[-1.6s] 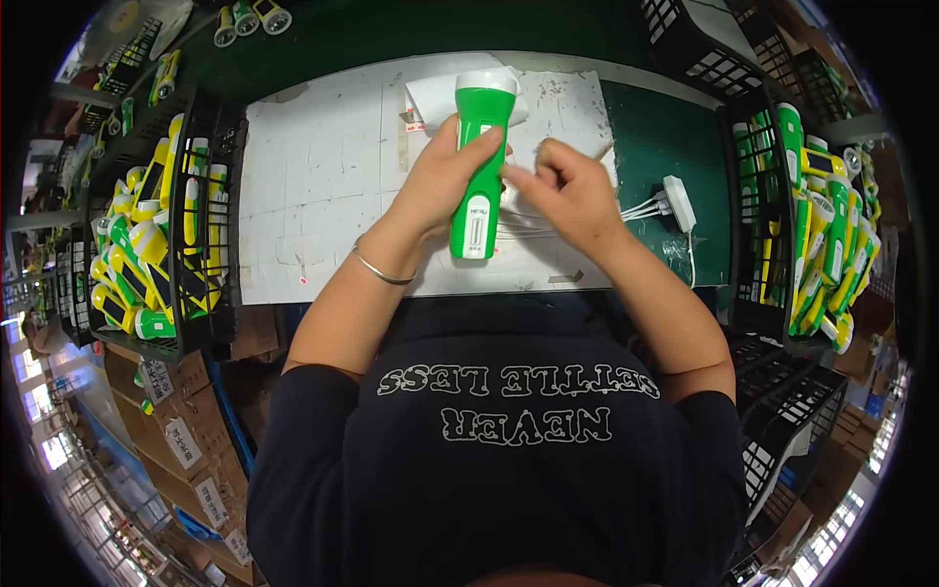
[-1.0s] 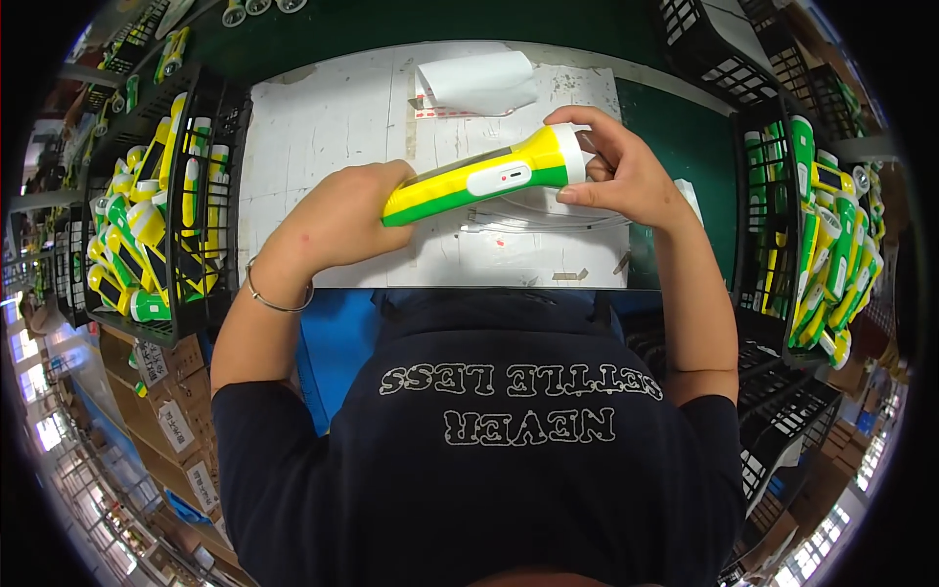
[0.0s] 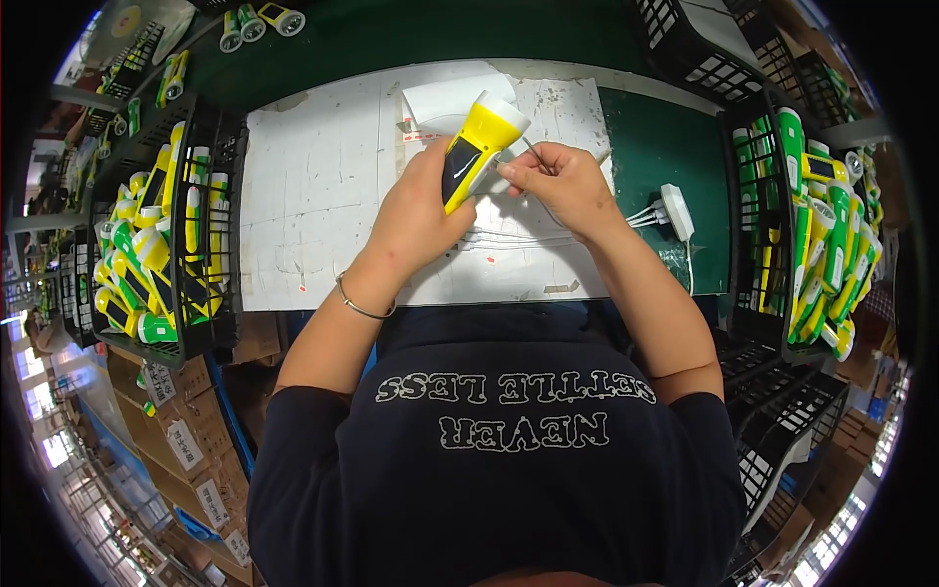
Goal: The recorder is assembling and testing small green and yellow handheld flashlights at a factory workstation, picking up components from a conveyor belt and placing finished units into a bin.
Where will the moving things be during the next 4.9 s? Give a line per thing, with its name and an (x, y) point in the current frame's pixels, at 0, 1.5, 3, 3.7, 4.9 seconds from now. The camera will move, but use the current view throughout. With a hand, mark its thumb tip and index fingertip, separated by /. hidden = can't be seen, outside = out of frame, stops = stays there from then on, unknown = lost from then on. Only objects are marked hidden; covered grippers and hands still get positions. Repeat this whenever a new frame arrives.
green and yellow flashlight: (474, 154) (143, 183) (156, 174) stops
green and yellow flashlight: (280, 19) (280, 19) (485, 161) (506, 169) (494, 187)
white charging cable: (555, 217) (503, 205) (540, 225) stops
left hand: (464, 200)/(453, 141) (164, 180)/(154, 191) (476, 107)/(508, 126) (500, 117)/(519, 127) (447, 225)/(465, 179)
right hand: (502, 173)/(508, 178) (490, 202)/(492, 190) (554, 237)/(550, 228) (530, 215)/(538, 210) (550, 214)/(542, 144)

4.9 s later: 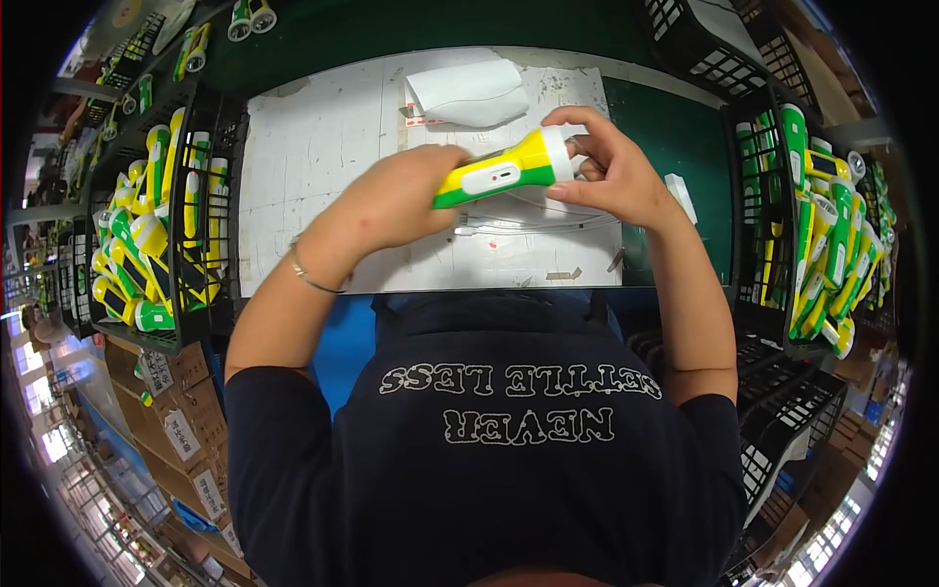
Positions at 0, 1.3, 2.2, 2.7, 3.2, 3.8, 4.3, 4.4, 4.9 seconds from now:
green and yellow flashlight: (496, 172) (489, 129) (493, 130) (493, 129) (385, 84) (170, 106) (166, 146) stops
green and yellow flashlight: (261, 15) (261, 15) (261, 15) (261, 15) (261, 15) (261, 15) outside outside (452, 104)
white charging cable: (543, 214) (555, 193) (553, 192) (558, 195) (530, 170) (497, 164) (497, 169) (493, 170) (504, 195)
thin metal pick tool: hidden (537, 135) (536, 132) (543, 132) (535, 151) (526, 174) (539, 190) (535, 188) (547, 219)
left hand: (449, 209)/(466, 163) (467, 175)/(459, 112) (480, 182)/(463, 121) (486, 183)/(470, 121) (394, 136)/(354, 86) (180, 86)/(153, 87) (329, 19)/outside (309, 11)/outside (427, 62)/(468, 71)
right hand: (553, 199)/(545, 128) (513, 147)/(521, 155) (516, 141)/(524, 154) (525, 144)/(527, 143) (526, 167)/(530, 162) (504, 187)/(510, 167) (511, 196)/(512, 183) (513, 196)/(513, 184) (520, 227)/(520, 212)

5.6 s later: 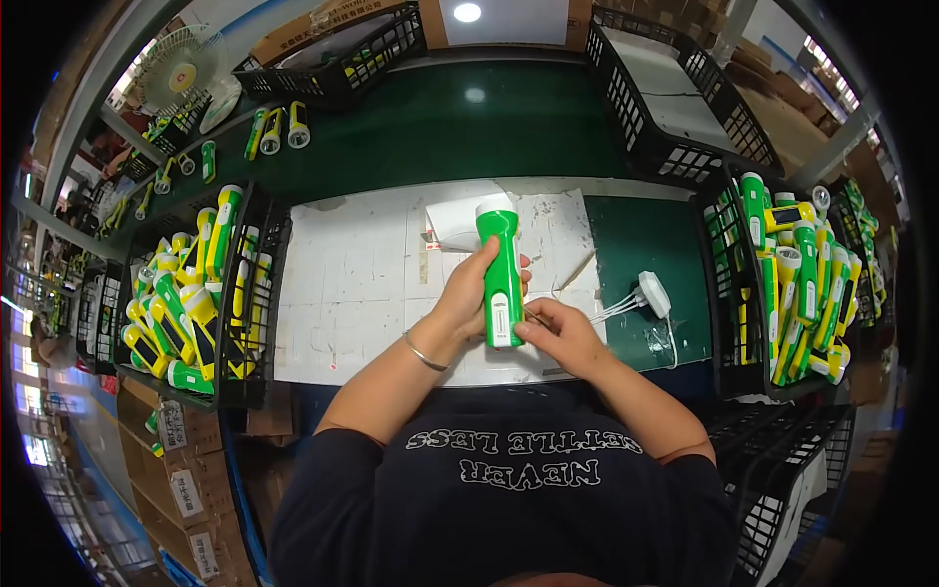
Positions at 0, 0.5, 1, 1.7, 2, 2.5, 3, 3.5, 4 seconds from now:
green and yellow flashlight: (500, 273) (517, 322) (520, 321) (508, 289) (473, 269) (478, 286) (479, 289) (459, 280) (478, 271)
white charging cable: (514, 312) (529, 319) (529, 319) (529, 319) (529, 319) (529, 319) (529, 319) (496, 290) (510, 277)
thin metal pick tool: hidden hidden hidden hidden hidden (538, 236) (533, 243) (529, 251) (525, 258)
left hand: (492, 238)/(521, 254) (531, 251)/(535, 252) (520, 248)/(540, 252) (504, 253)/(520, 257) (444, 224)/(481, 231) (475, 244)/(498, 257) (421, 320)/(433, 285) (459, 326)/(451, 283) (479, 318)/(468, 274)
right hand: (515, 327)/(510, 318) (492, 376)/(489, 380) (493, 374)/(494, 383) (522, 327)/(536, 328) (499, 386)/(524, 374) (515, 249)/(547, 270) (536, 307)/(517, 251) (491, 298)/(495, 281) (506, 280)/(511, 284)

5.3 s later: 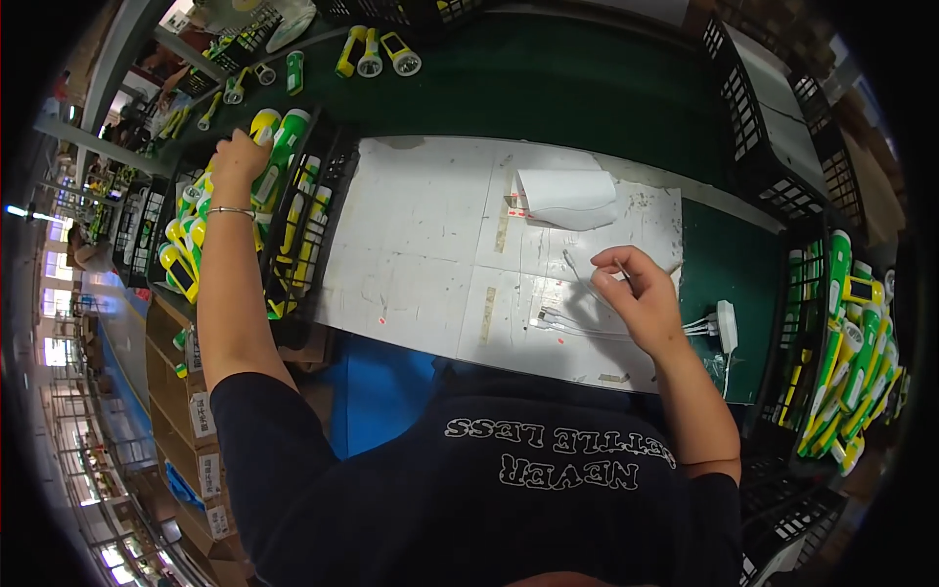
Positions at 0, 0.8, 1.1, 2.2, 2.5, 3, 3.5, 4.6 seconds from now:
green and yellow flashlight: (401, 54) (415, 32) (527, 142) (592, 279) (587, 273) (575, 284) (572, 291) (581, 256)
white charging cable: (587, 285) (587, 285) (587, 285) (587, 285) (587, 285) (587, 285) (587, 285) (607, 257)
thin metal pick tool: hidden (730, 253) hidden hidden hidden (642, 238) hidden (627, 247)
left hand: (267, 141)/(239, 134) (411, 60)/(390, 39) (493, 112)/(528, 122) (586, 215)/(601, 226) (565, 200)/(596, 219) (580, 232)/(596, 247) (495, 301)/(515, 267) (558, 305)/(556, 238)
right hand: (592, 285)/(592, 268) (717, 299)/(700, 285) (669, 340)/(640, 315) (590, 337)/(604, 335) (572, 343)/(605, 342) (615, 247)/(639, 270) (620, 311)/(622, 251) (605, 259)/(606, 264)

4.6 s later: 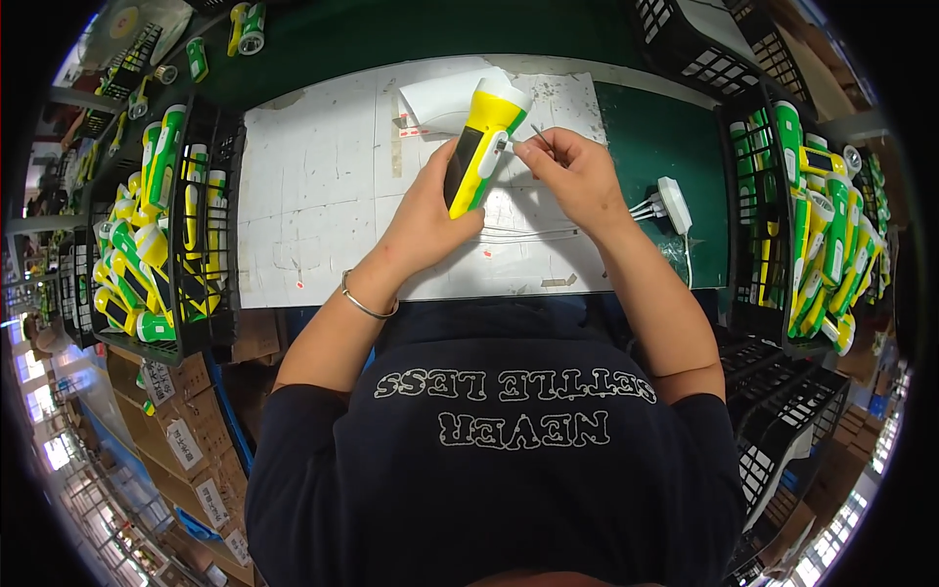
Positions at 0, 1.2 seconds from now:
green and yellow flashlight: (483, 150) (130, 195)
white charging cable: (522, 153) (503, 178)
thin metal pick tool: (541, 136) (528, 165)
left hand: (479, 216)/(461, 146) (138, 181)/(120, 192)
right hand: (518, 153)/(522, 160) (508, 169)/(514, 155)

